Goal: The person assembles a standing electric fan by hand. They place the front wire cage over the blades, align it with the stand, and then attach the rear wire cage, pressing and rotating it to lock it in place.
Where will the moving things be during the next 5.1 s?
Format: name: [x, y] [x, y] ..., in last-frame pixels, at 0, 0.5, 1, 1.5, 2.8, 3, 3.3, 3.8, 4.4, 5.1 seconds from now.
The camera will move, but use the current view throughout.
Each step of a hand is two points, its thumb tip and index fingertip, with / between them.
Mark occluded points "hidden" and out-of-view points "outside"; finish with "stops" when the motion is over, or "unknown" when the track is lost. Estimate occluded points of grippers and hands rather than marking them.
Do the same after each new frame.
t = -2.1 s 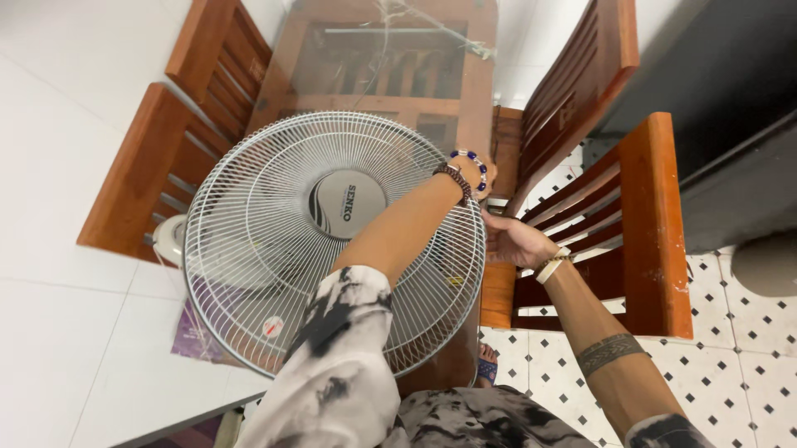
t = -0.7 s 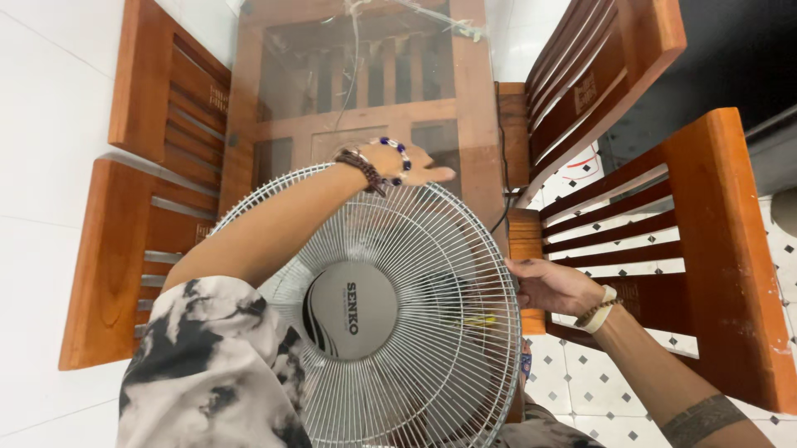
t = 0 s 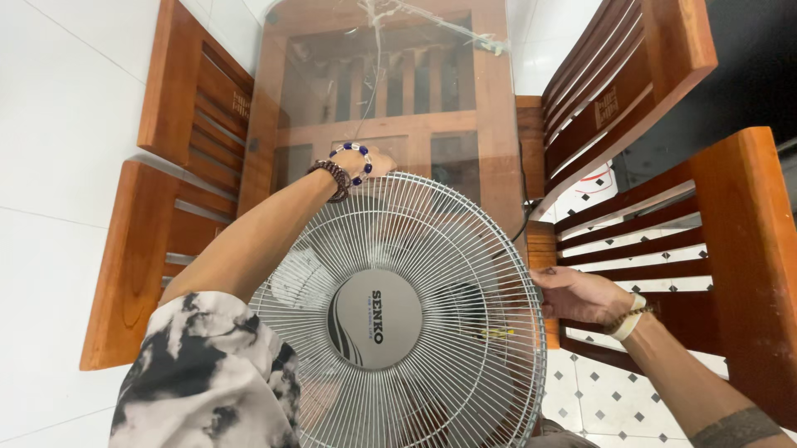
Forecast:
round wire front fan cage with SENKO badge: [376, 319] [378, 321] [382, 316] [399, 309] [408, 323] [404, 320] [408, 321] [419, 315] [403, 309] [347, 385]
left hand: [373, 165]/[369, 167] [389, 155]/[378, 167] [316, 171]/[299, 189] [283, 194]/[281, 213] [303, 185]/[293, 193] [310, 181]/[294, 196] [293, 183]/[294, 203] [272, 219]/[283, 237] [227, 250]/[227, 254] outside
right hand: [531, 272]/[520, 281] [444, 183]/[457, 194] [440, 181]/[449, 194] [400, 174]/[404, 171] [372, 165]/[378, 183] [367, 166]/[378, 177] [373, 168]/[387, 175] [341, 176]/[350, 175] [341, 171]/[355, 172] outside/[271, 424]

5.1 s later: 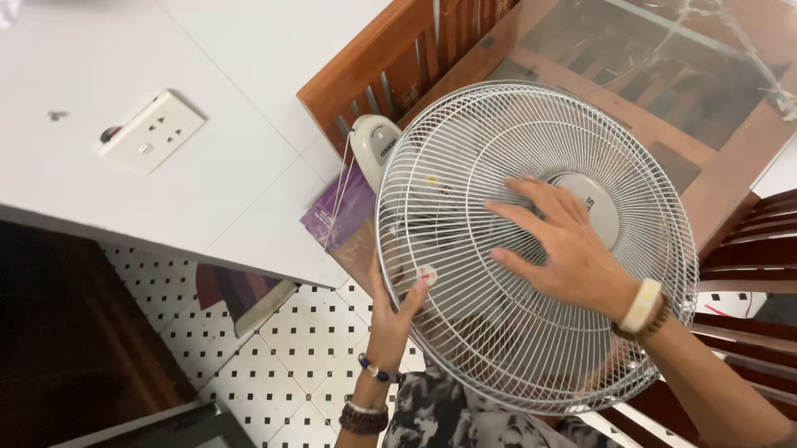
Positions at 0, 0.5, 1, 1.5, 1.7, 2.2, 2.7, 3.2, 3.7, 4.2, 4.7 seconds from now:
round wire front fan cage with SENKO badge: [563, 228] [544, 270] [525, 283] [538, 287] [540, 291] [552, 265] [545, 258] [546, 254] [555, 258] stops
left hand: [420, 283]/[386, 245] [391, 276]/[389, 249] [398, 284]/[400, 274] [379, 292]/[376, 273] [373, 299]/[352, 273] [435, 293]/[384, 271] [437, 292]/[390, 263] [438, 293]/[390, 265] [436, 296]/[388, 266] [441, 301]/[393, 269] [371, 306]/[350, 282]
right hand: [494, 257]/[487, 207] [376, 247]/[364, 240] [357, 246]/[370, 237] [360, 231]/[366, 215] [573, 157]/[586, 140] [650, 167]/[661, 166] [638, 169]/[641, 161] [635, 161]/[636, 152] [653, 162]/[653, 154] [640, 163]/[640, 157] [636, 167]/[636, 160]

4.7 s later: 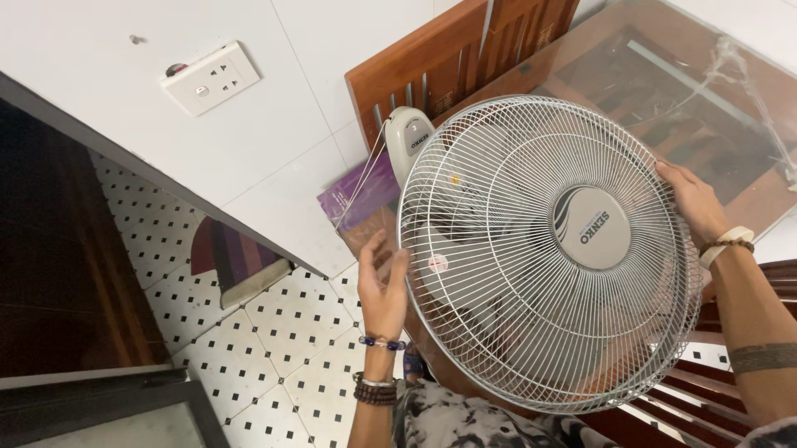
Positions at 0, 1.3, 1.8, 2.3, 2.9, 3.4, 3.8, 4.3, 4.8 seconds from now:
round wire front fan cage with SENKO badge: [577, 236] [575, 237] [564, 233] [562, 218] [552, 211] [565, 210] [571, 213] stops
left hand: [405, 250]/[382, 230] [407, 269]/[398, 252] [394, 260]/[390, 239] [386, 251]/[392, 242] [482, 330]/[435, 260] [514, 360]/[550, 295] [510, 360]/[551, 283] [476, 362]/[551, 300] [482, 364]/[551, 298]
right hand: [663, 168]/[659, 166] [657, 178]/[658, 181] [649, 179]/[652, 186] [578, 328]/[580, 337] [561, 379]/[561, 361] [575, 377]/[580, 356] [573, 372]/[575, 360] [580, 371]/[572, 352] [588, 373]/[580, 353]

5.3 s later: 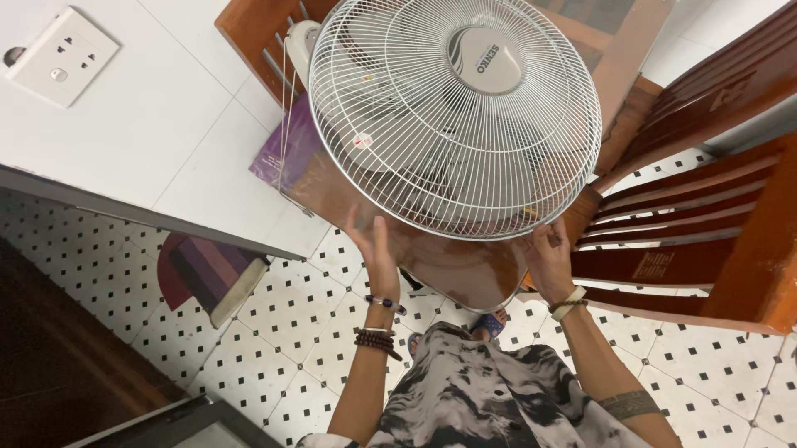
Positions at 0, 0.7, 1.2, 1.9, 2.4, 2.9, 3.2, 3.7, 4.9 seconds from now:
round wire front fan cage with SENKO badge: [473, 77] [485, 81] [484, 85] [484, 89] [481, 96] [480, 94] [473, 94] [488, 71] [471, 94]
left hand: [384, 217]/[356, 201] [407, 218]/[384, 196] [412, 220]/[391, 204] [416, 224]/[393, 212] [404, 234]/[387, 217] [405, 227]/[387, 218] [403, 238]/[385, 225] [395, 219]/[374, 209] [328, 139]/[314, 128]
right hand: [543, 226]/[537, 208] [549, 232]/[543, 211] [549, 230]/[545, 218] [552, 232]/[547, 236] [541, 241]/[538, 240] [539, 236]/[536, 233] [540, 236]/[537, 230] [557, 227]/[582, 201] [583, 187]/[591, 175]

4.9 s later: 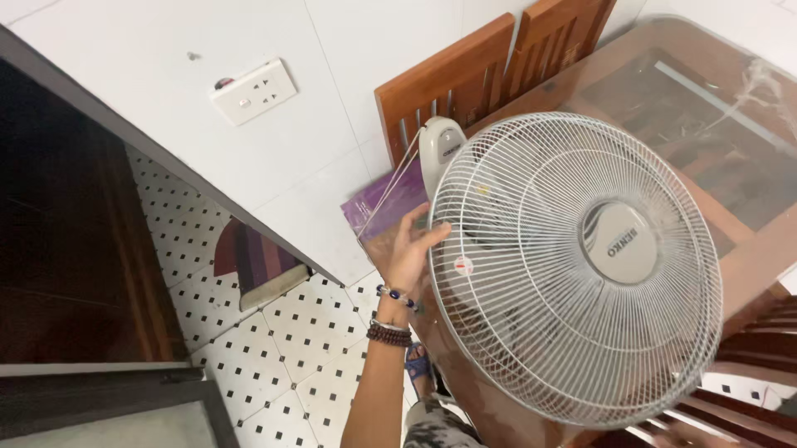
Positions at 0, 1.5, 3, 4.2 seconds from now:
round wire front fan cage with SENKO badge: [604, 251] [616, 257] [616, 238] [595, 227]
left hand: [447, 228]/[432, 206] [480, 236]/[441, 227] [497, 248]/[445, 235] [484, 273]/[428, 267]
right hand: [666, 375]/[677, 365] [461, 149]/[481, 162] [428, 208]/[448, 211] [403, 224]/[436, 234]

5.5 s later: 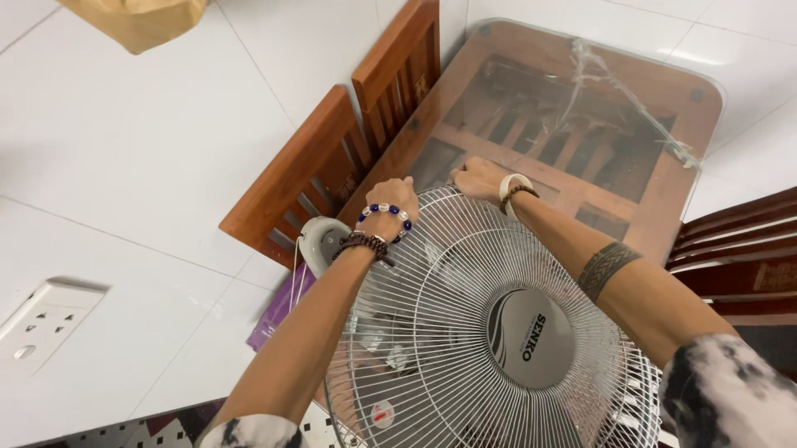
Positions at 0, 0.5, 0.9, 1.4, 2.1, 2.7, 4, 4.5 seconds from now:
round wire front fan cage with SENKO badge: [517, 336] [518, 335] [510, 343] [504, 347] [498, 332] [486, 323] [476, 301] [512, 300]
left hand: [411, 175]/[403, 196] [453, 165]/[428, 185] [560, 181]/[529, 189] [547, 189]/[520, 192] [642, 246]/[616, 238] [622, 251]/[611, 251] [644, 348]/[636, 341] [690, 420]/[653, 393]
right hand: [455, 172]/[461, 181] [555, 187]/[556, 200] [566, 206]/[558, 219] [561, 201]/[560, 218] [639, 263]/[627, 288] [648, 295]/[629, 316] [662, 386]/[626, 405] outside

